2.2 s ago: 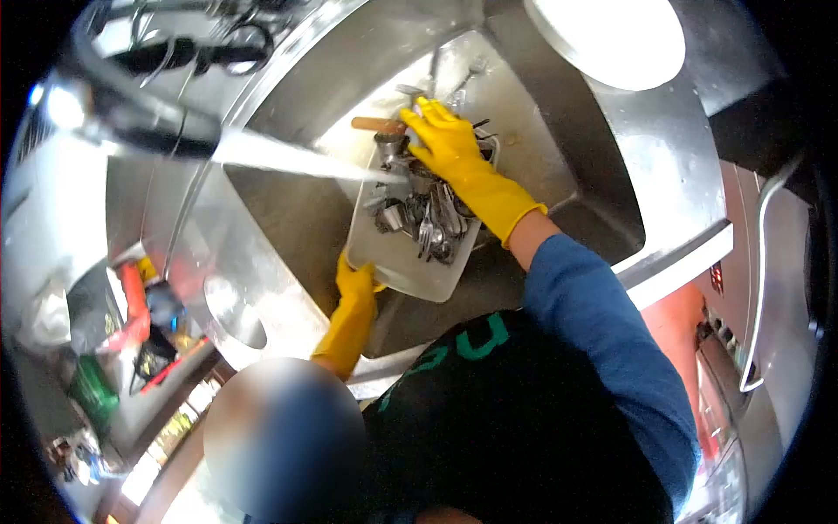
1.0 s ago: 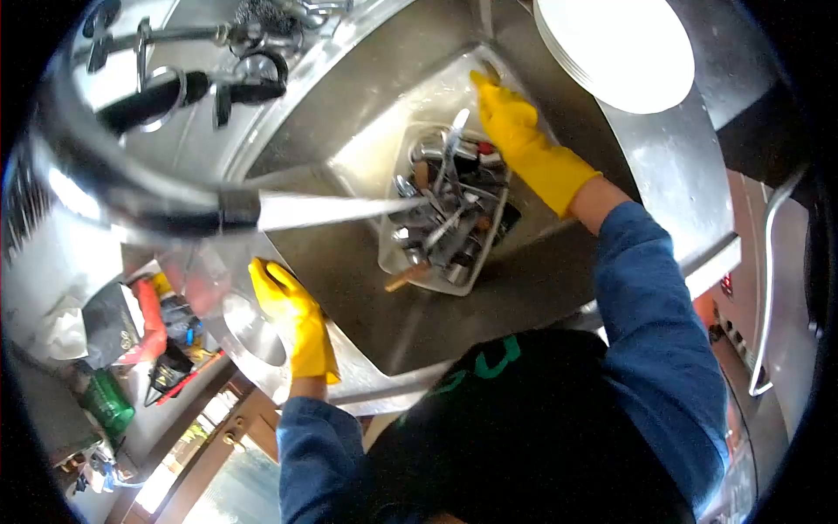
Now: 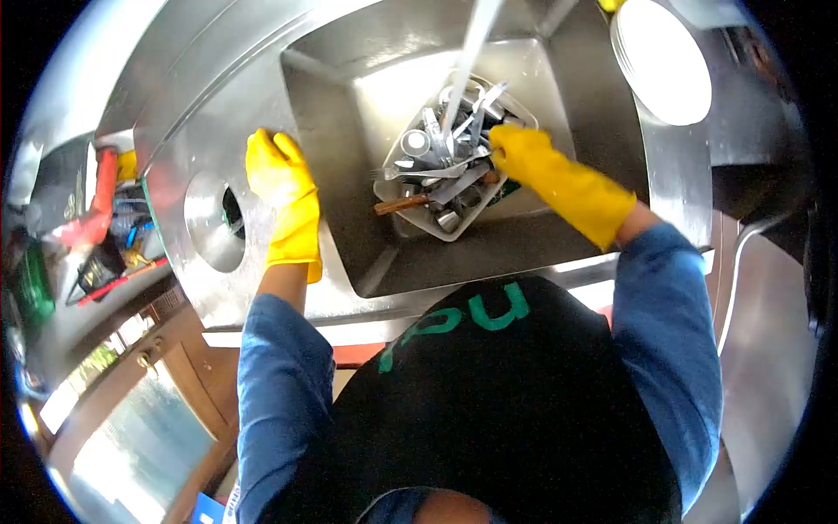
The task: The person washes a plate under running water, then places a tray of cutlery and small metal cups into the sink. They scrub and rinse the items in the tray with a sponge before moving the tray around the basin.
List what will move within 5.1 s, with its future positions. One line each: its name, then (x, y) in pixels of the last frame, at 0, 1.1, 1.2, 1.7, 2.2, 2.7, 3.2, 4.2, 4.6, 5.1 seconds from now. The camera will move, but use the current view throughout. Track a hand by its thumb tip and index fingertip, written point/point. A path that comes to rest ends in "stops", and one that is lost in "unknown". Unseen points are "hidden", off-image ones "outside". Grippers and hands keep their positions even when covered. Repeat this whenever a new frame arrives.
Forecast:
small metal cup: hidden hidden hidden hidden hidden (484, 125) (441, 123) (448, 116) hidden hidden
left hand: (282, 134)/(272, 133) (300, 161)/(276, 151) stops
right hand: (491, 149)/(488, 143) (482, 120)/(488, 98) (481, 126)/(483, 100) (490, 122)/(491, 103) (476, 119)/(492, 101) (475, 146)/(486, 127) (450, 140)/(451, 121) (472, 123)/(462, 108) (492, 115)/(488, 102) (467, 109)/(462, 98)

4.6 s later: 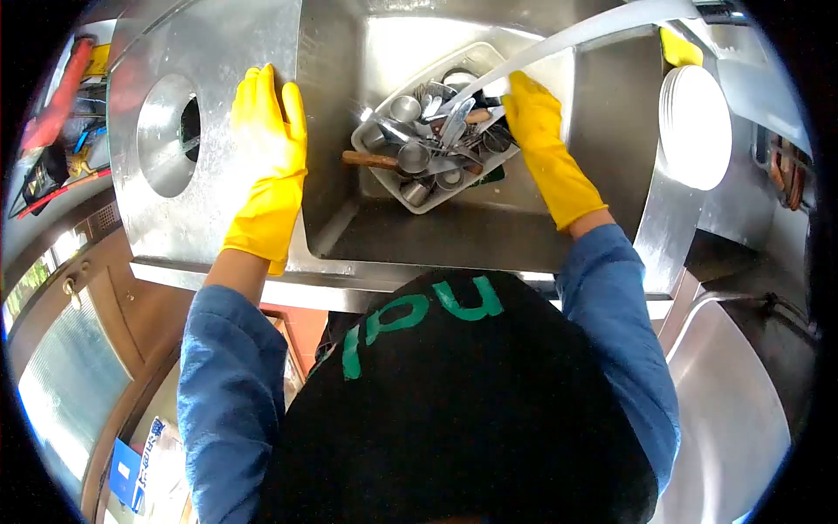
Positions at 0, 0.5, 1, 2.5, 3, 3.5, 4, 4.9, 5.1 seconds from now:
small metal cup: hidden hidden hidden (491, 94) (525, 102) (525, 102) (525, 102) hidden hidden
right hand: (504, 101)/(504, 88) (477, 86)/(476, 74) (507, 134)/(513, 127) (499, 118)/(493, 108) (496, 151)/(499, 139) (498, 131)/(508, 128) (493, 150)/(497, 146) (489, 144)/(498, 143) (492, 139)/(499, 136)

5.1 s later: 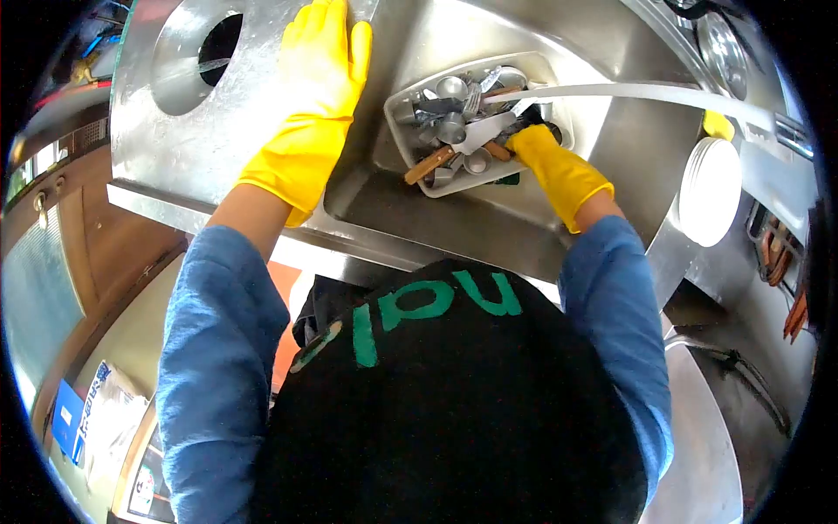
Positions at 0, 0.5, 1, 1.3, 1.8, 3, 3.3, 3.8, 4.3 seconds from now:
small metal cup: hidden (514, 110) (510, 88) (532, 118) hidden hidden hidden hidden hidden
small metal cup: (441, 176) (441, 176) (441, 176) (441, 176) hidden (502, 109) (511, 151) (485, 138) (485, 138)
right hand: (513, 145)/(519, 143) (513, 130)/(516, 122) (510, 111)/(517, 106) (526, 128)/(530, 123) (416, 183)/(439, 174) (513, 122)/(512, 113) (524, 135)/(525, 140) (452, 171)/(460, 161) (474, 152)/(476, 147)

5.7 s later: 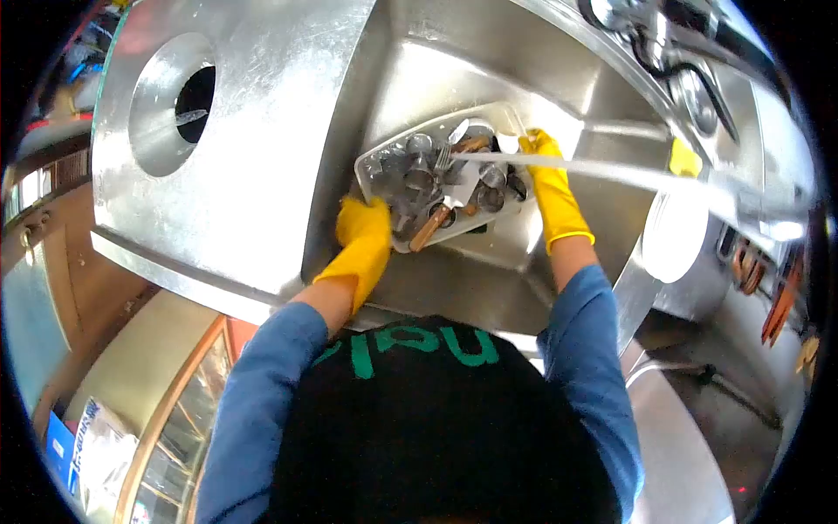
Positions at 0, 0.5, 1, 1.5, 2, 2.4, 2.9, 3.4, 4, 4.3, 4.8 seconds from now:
white plastic tray of cutlery: (445, 177) (455, 193) (466, 202) (484, 221) (479, 219) (474, 219) (469, 213) (465, 209) (469, 209) (474, 201) (479, 196)
left hand: (379, 197)/(363, 196) (387, 158)/(378, 150) (462, 175)/(438, 144) (472, 179)/(456, 156) (465, 171)/(454, 150) (463, 170)/(454, 148) (463, 167)/(456, 146) (463, 166)/(463, 146) (464, 159)/(459, 142) (469, 163)/(456, 133) (400, 134)/(388, 124)
right hand: (523, 142)/(532, 136) (526, 224)/(530, 218) (534, 250)/(537, 242) (543, 279)/(548, 268) (533, 278)/(537, 269) (526, 274)/(531, 269) (517, 268)/(517, 269) (508, 265)/(503, 272) (512, 263)/(503, 271) (547, 254)/(545, 249) (550, 239)/(549, 235)

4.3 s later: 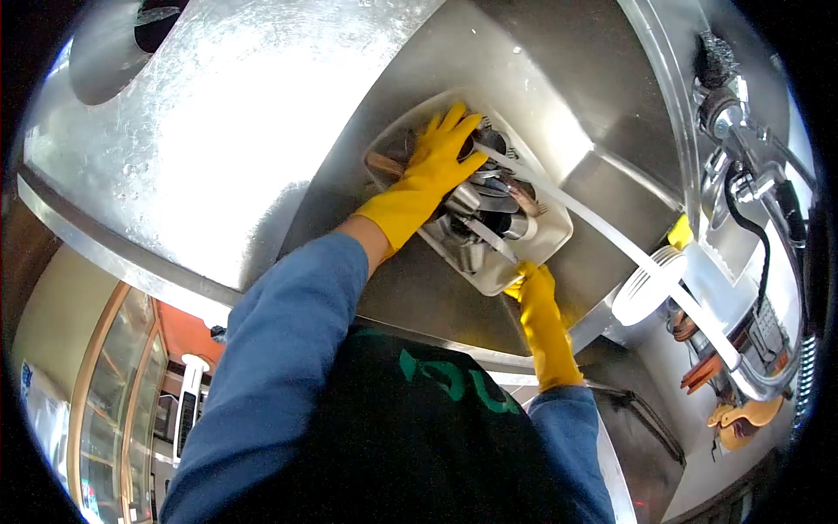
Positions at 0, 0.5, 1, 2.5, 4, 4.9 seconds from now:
white plastic tray of cutlery: (469, 194) (461, 180) (463, 151) (449, 151) (471, 157) (427, 153)
left hand: (481, 157)/(478, 119) (414, 98)/(402, 81) (387, 129)/(378, 109) (370, 194)/(354, 178) (460, 197)/(429, 192) (329, 190)/(322, 188)
right hand: (521, 263)/(518, 256) (524, 246)/(523, 240) (541, 175)/(544, 182) (508, 125)/(524, 112) (516, 118)/(522, 104) (502, 129)/(526, 117)

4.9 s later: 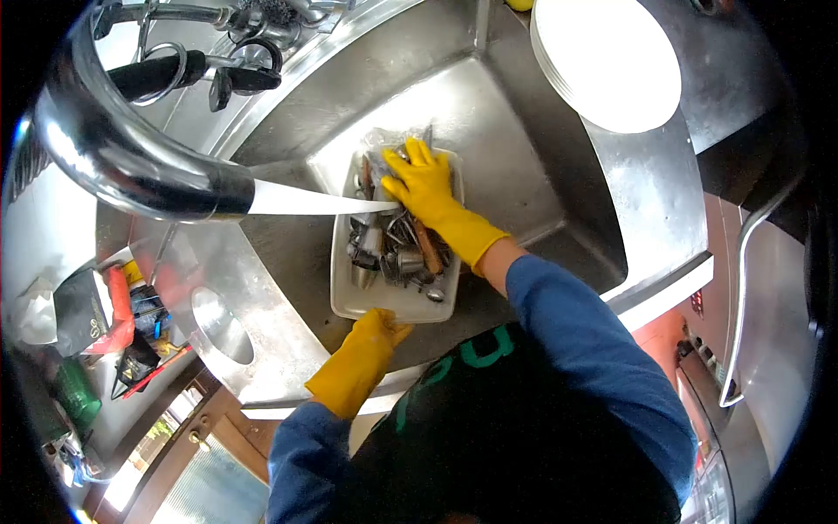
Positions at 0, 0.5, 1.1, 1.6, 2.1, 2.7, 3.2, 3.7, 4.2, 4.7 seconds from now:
white plastic tray of cutlery: (395, 236) (415, 216) (424, 193) (424, 191) (432, 203) (447, 228) (461, 230) stops
green and yellow sponge: (469, 238) (469, 238) (469, 238) (469, 238) (490, 158) (420, 167) (400, 189) (397, 209) (405, 184) (402, 164)
left hand: (385, 305)/(390, 304) (425, 295)/(416, 286) (380, 255)/(382, 257) (406, 261)/(407, 259) (416, 273)/(418, 280) (376, 248)/(354, 236) (396, 269)/(384, 257) (381, 195)/(414, 184) (387, 180)/(408, 168) (396, 142)/(414, 133)
right hand: (384, 183)/(384, 154) (394, 117)/(390, 71) (331, 32)/outside (482, 225)/(491, 202) (497, 151)/(503, 142) (432, 161)/(437, 153) (422, 179)/(424, 178) (414, 190)/(414, 193) (516, 140)/(517, 144) (519, 171)/(536, 176)

